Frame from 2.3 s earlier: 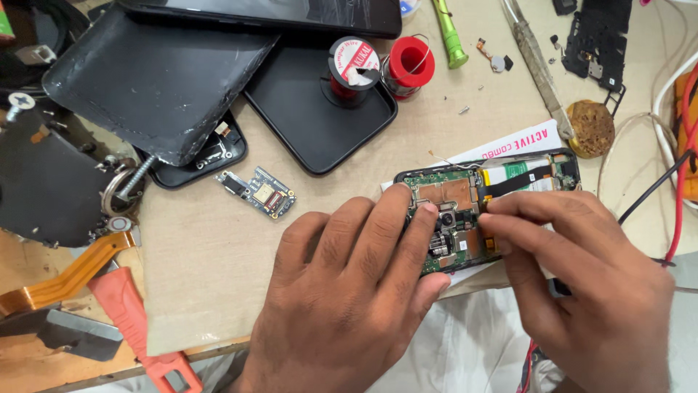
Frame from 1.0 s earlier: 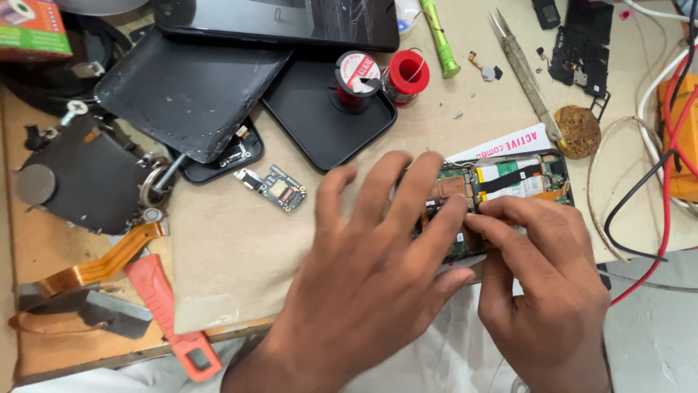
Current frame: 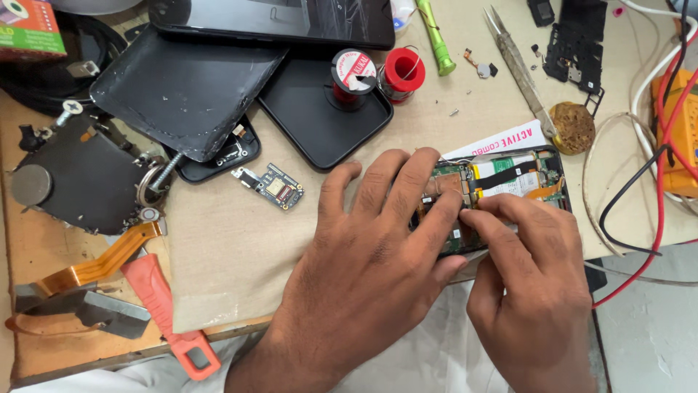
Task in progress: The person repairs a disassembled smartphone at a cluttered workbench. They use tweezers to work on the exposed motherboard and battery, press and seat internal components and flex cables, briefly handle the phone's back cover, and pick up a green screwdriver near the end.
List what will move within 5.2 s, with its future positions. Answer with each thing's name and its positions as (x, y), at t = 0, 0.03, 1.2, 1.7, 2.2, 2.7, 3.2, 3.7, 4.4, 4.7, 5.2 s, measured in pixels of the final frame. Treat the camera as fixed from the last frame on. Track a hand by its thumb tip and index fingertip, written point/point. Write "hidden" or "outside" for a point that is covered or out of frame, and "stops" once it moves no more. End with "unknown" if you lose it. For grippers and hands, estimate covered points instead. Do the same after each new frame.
tiny black camera module: (536, 50) (536, 50) (536, 50) (536, 50) (496, 122) (452, 202) (457, 211) (458, 207) (458, 206) (457, 208) (455, 211)
left hand: (469, 270)/(450, 191) (469, 270)/(450, 188) (458, 274)/(445, 184) (461, 267)/(454, 197) (460, 272)/(442, 184) (456, 269)/(435, 175) (455, 271)/(437, 177) (456, 273)/(429, 177) (455, 272)/(430, 176) (453, 274)/(427, 178) (454, 270)/(446, 189)
right hand: (496, 252)/(474, 208) (496, 252)/(474, 209) (496, 246)/(474, 212) (558, 37)/(548, 22) (556, 40)/(553, 31) (472, 229)/(462, 192) (484, 259)/(462, 222) (489, 253)/(466, 214) (486, 252)/(465, 213) (488, 245)/(465, 211) (506, 242)/(478, 200)

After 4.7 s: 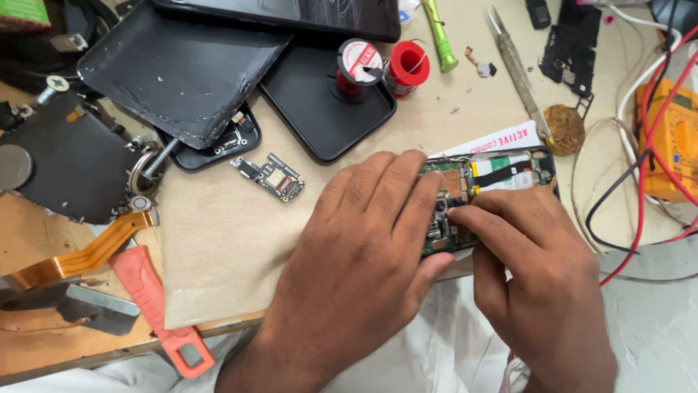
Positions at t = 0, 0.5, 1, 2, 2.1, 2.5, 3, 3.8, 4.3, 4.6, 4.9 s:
opened smartphone with exposed motherboard: (472, 203) (475, 203) (487, 214) (489, 224) (489, 222) (489, 222) (476, 216) (486, 215) stops
coin vibration motor with flex tab: (484, 69) (484, 69) (484, 69) (484, 69) (484, 69) (484, 69) (484, 69) (485, 77) (473, 208) (470, 212) (468, 216)
left hand: (451, 270)/(429, 174) (452, 266)/(447, 186) (441, 273)/(429, 191) (415, 280)/(407, 218) (417, 278)/(407, 219) (412, 278)/(407, 219) (411, 273)/(398, 212) (415, 270)/(402, 202) (419, 269)/(408, 207) stops
right hand: (482, 243)/(463, 209) (500, 240)/(475, 198) (500, 238)/(477, 203) (458, 257)/(439, 216) (460, 258)/(438, 216) (468, 260)/(445, 217) (533, 171)/(526, 140) (481, 85)/(488, 71) (476, 217)/(481, 200) (475, 221)/(475, 207) (501, 216)/(508, 197)

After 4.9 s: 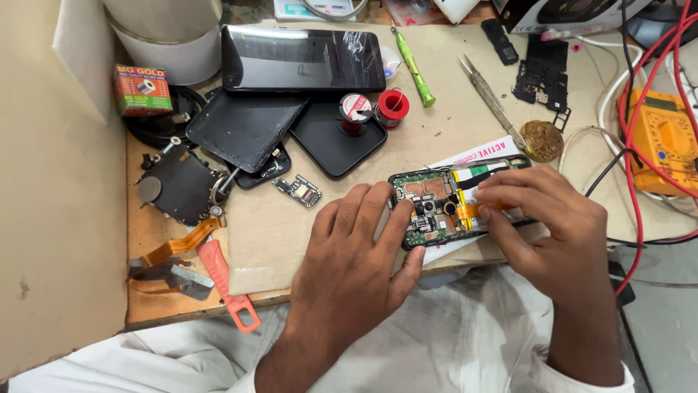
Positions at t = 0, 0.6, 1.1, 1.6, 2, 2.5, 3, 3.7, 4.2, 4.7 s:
opened smartphone with exposed motherboard: (464, 203) (467, 196) (466, 195) (466, 195) (460, 195) hidden hidden (467, 209) (465, 214) (469, 225)
right hand: (484, 208)/(484, 191) (464, 242)/(469, 219) (457, 246)/(461, 227) (449, 239)/(453, 226) (484, 164)/(493, 150) outside outside (313, 320)/(312, 297) (264, 321)/(272, 303) (270, 346)/(281, 328)

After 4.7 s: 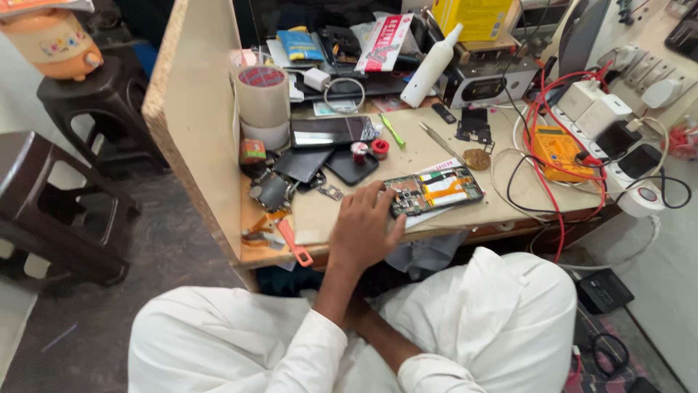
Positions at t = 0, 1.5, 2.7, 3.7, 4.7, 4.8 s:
left hand: (403, 218)/(390, 189) (418, 223)/(407, 178) (419, 229)/(404, 182) (419, 230)/(403, 183) (472, 185)/(460, 166) (468, 177)/(462, 167)
right hand: (318, 315)/(325, 307) (414, 210)/(423, 181) (476, 182)/(472, 171) (474, 186)/(471, 174) (488, 184)/(486, 174) (487, 184)/(486, 174)

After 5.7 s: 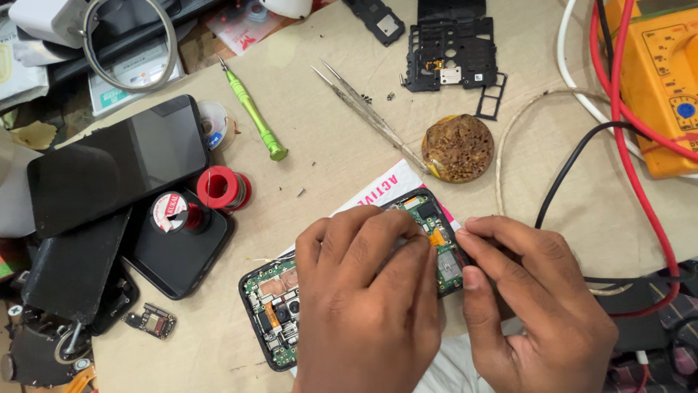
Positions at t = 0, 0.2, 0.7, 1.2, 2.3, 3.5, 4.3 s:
opened smartphone with exposed motherboard: (354, 278) (355, 279) (356, 278) (361, 278) (360, 278) (361, 275) (371, 271)
left hand: (431, 258)/(427, 243) (435, 261)/(428, 240) (456, 307)/(427, 240) (452, 306)/(423, 235) (461, 308)/(429, 247) (439, 295)/(425, 227) (451, 283)/(434, 228)
right hand: (472, 264)/(468, 232) (473, 262)/(470, 230) (473, 259)/(471, 230) (497, 262)/(484, 225) (492, 286)/(471, 242) (398, 120)/(369, 118) (297, 96)/(260, 97)

